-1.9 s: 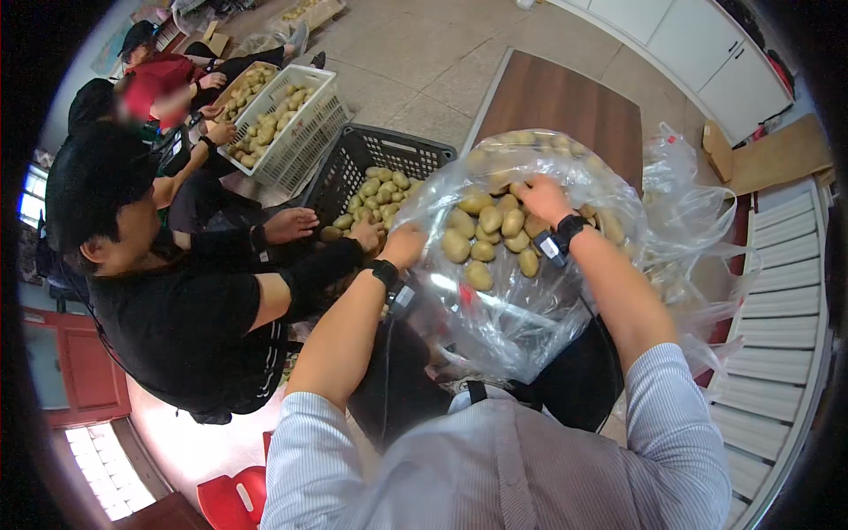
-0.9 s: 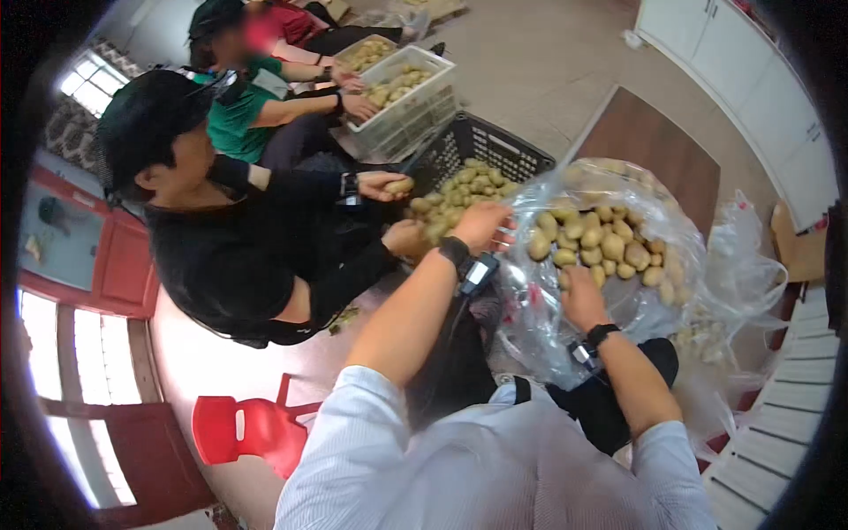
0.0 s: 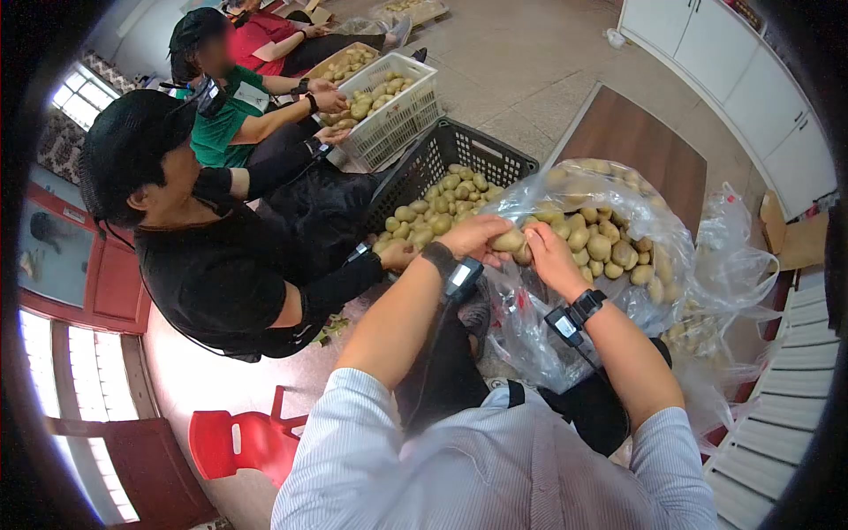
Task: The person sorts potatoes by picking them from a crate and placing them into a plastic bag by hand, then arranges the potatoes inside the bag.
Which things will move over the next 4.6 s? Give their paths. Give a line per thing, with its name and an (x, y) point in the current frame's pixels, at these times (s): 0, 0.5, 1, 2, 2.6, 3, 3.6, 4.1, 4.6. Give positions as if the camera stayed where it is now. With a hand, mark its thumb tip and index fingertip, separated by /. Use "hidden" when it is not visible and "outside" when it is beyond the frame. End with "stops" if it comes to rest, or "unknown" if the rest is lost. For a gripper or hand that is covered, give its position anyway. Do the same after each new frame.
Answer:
large yellow potato: (522, 254) (522, 249) (531, 264) (547, 292) (550, 274) (516, 264) (477, 235) hidden hidden
left hand: (509, 221)/(513, 228) (450, 221)/(449, 219) (448, 230)/(447, 230) (483, 225)/(481, 232) (504, 227)/(499, 233) (532, 238)/(527, 260) (478, 212)/(484, 224) (456, 228)/(452, 224) (445, 243)/(456, 227)
right hand: (530, 234)/(527, 237) (531, 259)/(526, 242) (536, 274)/(532, 263) (548, 299)/(553, 282) (563, 265)/(551, 270) (536, 241)/(521, 258) (552, 293)/(558, 273) (565, 295)/(566, 277) (568, 300)/(568, 285)

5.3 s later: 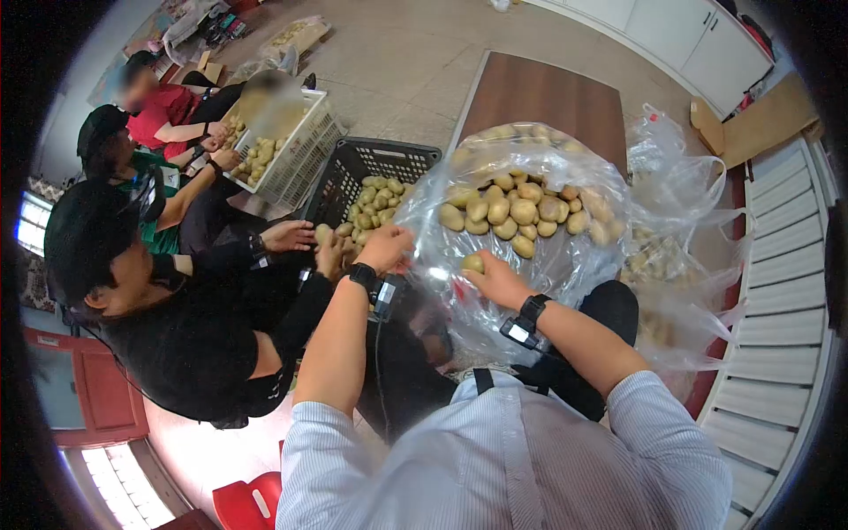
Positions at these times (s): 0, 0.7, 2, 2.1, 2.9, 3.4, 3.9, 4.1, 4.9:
yellow potato: (473, 265) (444, 262) hidden hidden hidden hidden hidden hidden hidden
oblong yellow potato: (523, 246) (523, 246) (508, 259) (506, 261) (443, 251) hidden hidden hidden hidden
yellow potato: (477, 225) (477, 225) (477, 225) (477, 225) (477, 225) (477, 225) (477, 225) (477, 225) (476, 250)
left hand: (413, 232)/(411, 238) (449, 242)/(449, 247) (373, 252)/(370, 249) (373, 255)/(369, 249) (419, 234)/(420, 240) (397, 232)/(400, 235) (381, 239)/(382, 248) (380, 241)/(380, 250) (369, 268)/(367, 267)
right hand: (468, 273)/(474, 260) (446, 262)/(453, 254) (509, 267)/(503, 251) (508, 269)/(502, 252) (447, 251)/(446, 249) (472, 223)/(468, 204) (489, 232)/(478, 213) (489, 239)/(479, 217) (488, 253)/(477, 231)

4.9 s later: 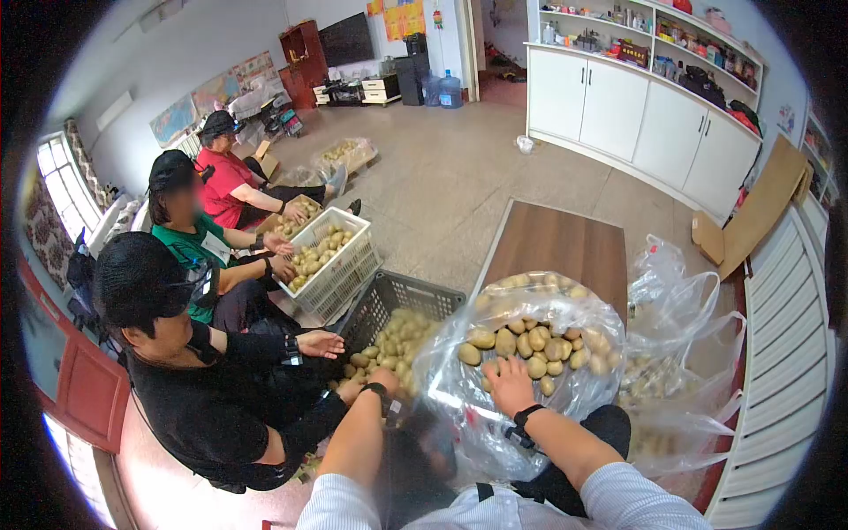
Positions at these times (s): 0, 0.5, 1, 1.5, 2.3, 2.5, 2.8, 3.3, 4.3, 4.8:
yellow potato: (488, 382) (485, 375) (482, 374) (482, 374) (472, 375) (449, 374) (444, 376) hidden hidden hidden
yellow potato: hidden hidden (499, 372) (499, 372) hidden hidden hidden hidden (486, 396) (488, 393)
left hand: (392, 387)/(390, 387) (410, 373)/(403, 375) (406, 378)/(404, 379) (417, 368)/(414, 370) (433, 358)/(431, 366) (442, 354)/(448, 364) (448, 360)/(453, 367) (413, 359)/(413, 358) (400, 371)/(396, 371) (425, 369)/(422, 372)
right hand: (498, 385)/(490, 366) (493, 391)/(482, 375) (490, 394)/(485, 385) (495, 398)/(488, 388) (470, 374)/(469, 372) (453, 367)/(450, 373) (452, 372)/(454, 366) (488, 389)/(480, 373) (496, 398)/(493, 394) (487, 400)/(492, 389)

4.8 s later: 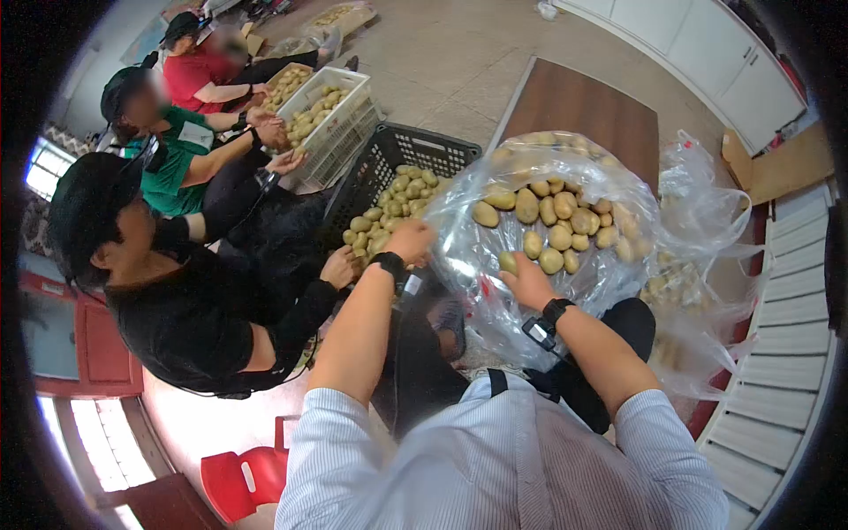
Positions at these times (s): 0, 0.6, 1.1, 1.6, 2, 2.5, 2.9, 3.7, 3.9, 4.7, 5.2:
yellow potato: (509, 264) (458, 254) hidden hidden hidden hidden hidden hidden hidden hidden hidden
yellow potato: (533, 244) (533, 244) (526, 252) (520, 261) (515, 268) (495, 254) (468, 252) hidden hidden hidden hidden
yellow potato: (559, 237) (559, 237) (559, 237) (559, 237) (559, 237) (559, 237) (559, 237) hidden hidden (544, 237) (541, 246)
left hand: (435, 232)/(431, 235) (466, 237)/(467, 242) (420, 230)/(419, 231) (405, 250)/(403, 246) (406, 245)/(399, 247) (449, 232)/(444, 236) (467, 237)/(466, 241) (422, 234)/(418, 238) (415, 244)/(411, 249) (405, 259)/(393, 257) (398, 244)/(396, 252)
right hand: (506, 273)/(512, 260) (473, 250)/(472, 243) (525, 252)/(531, 229) (523, 263)/(516, 249) (521, 272)/(518, 263) (490, 267)/(496, 249) (466, 260)/(467, 240) (546, 265)/(554, 235) (547, 264)/(558, 231) (543, 268)/(548, 233) (542, 273)/(544, 240)

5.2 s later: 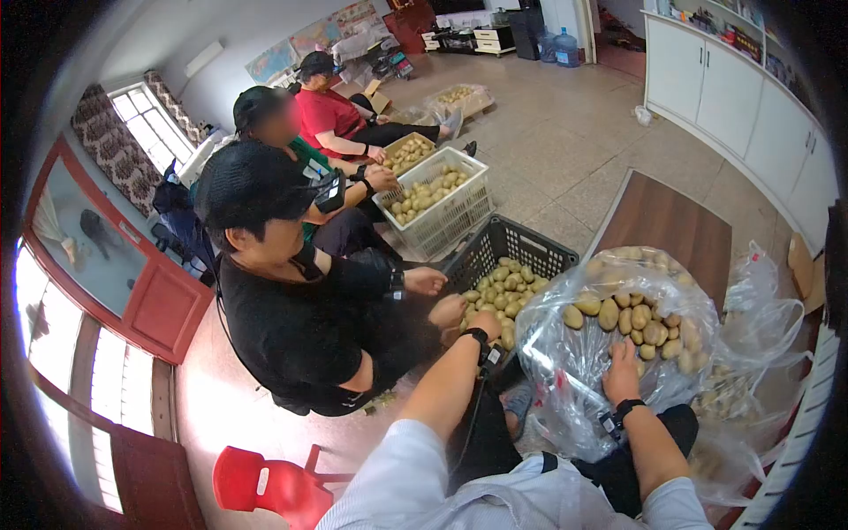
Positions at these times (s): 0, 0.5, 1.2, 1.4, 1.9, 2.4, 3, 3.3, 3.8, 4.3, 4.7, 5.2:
yellow potato: (615, 350) (603, 363) (577, 346) (567, 345) (545, 338) hidden hidden hidden hidden hidden hidden hidden
yellow potato: (618, 369) (618, 369) (618, 369) (618, 369) hidden hidden (612, 375) (617, 369) (604, 361) (561, 353) (551, 339) hidden
left hand: (494, 327)/(490, 334) (515, 323)/(508, 326) (555, 327)/(544, 329) (566, 330)/(556, 334) (554, 324)/(549, 331) (509, 317)/(499, 320) (494, 338)/(485, 335) (486, 341)/(480, 340) (531, 317)/(524, 320) (575, 330)/(570, 341) (563, 323)/(557, 329) (516, 304)/(517, 307)
right hand: (611, 374)/(618, 345) (608, 373)/(606, 358) (572, 355)/(582, 338) (563, 351)/(569, 338) (581, 358)/(588, 343) (610, 382)/(625, 367) (607, 382)/(618, 365) (613, 374)/(619, 359) (596, 361)/(597, 360) (567, 345)/(564, 352) (585, 353)/(591, 342) (634, 361)/(649, 338)

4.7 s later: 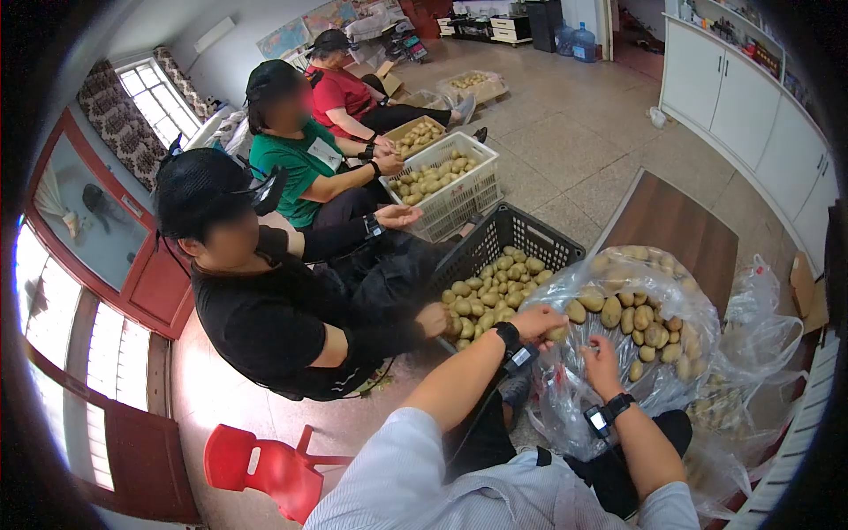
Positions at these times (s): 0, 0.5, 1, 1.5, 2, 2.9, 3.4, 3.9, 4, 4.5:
small yellow potato: (636, 370) (636, 370) (636, 370) (636, 370) (636, 370) (636, 370) (636, 370) (625, 368) (623, 367) (614, 365)
small yellow potato: (647, 352) (646, 353) (645, 353) (644, 353) (630, 354) (618, 362) (556, 339) hidden hidden hidden
left hand: (566, 318)/(560, 323) (520, 295)/(521, 298) (500, 315)/(505, 308) (494, 319)/(487, 310) (489, 316)/(486, 314) (531, 314)/(527, 314) (565, 323)/(564, 332) (508, 299)/(507, 304) (498, 305)/(496, 305) (491, 310)/(483, 309)
right hand: (586, 350)/(593, 339) (634, 362)/(650, 340) (634, 367)/(648, 348) (634, 366)/(650, 351) (626, 370)/(630, 354) (610, 362)/(621, 352) (558, 342)/(563, 329) (622, 369)/(627, 352) (621, 374)/(625, 357) (604, 369)/(613, 363)

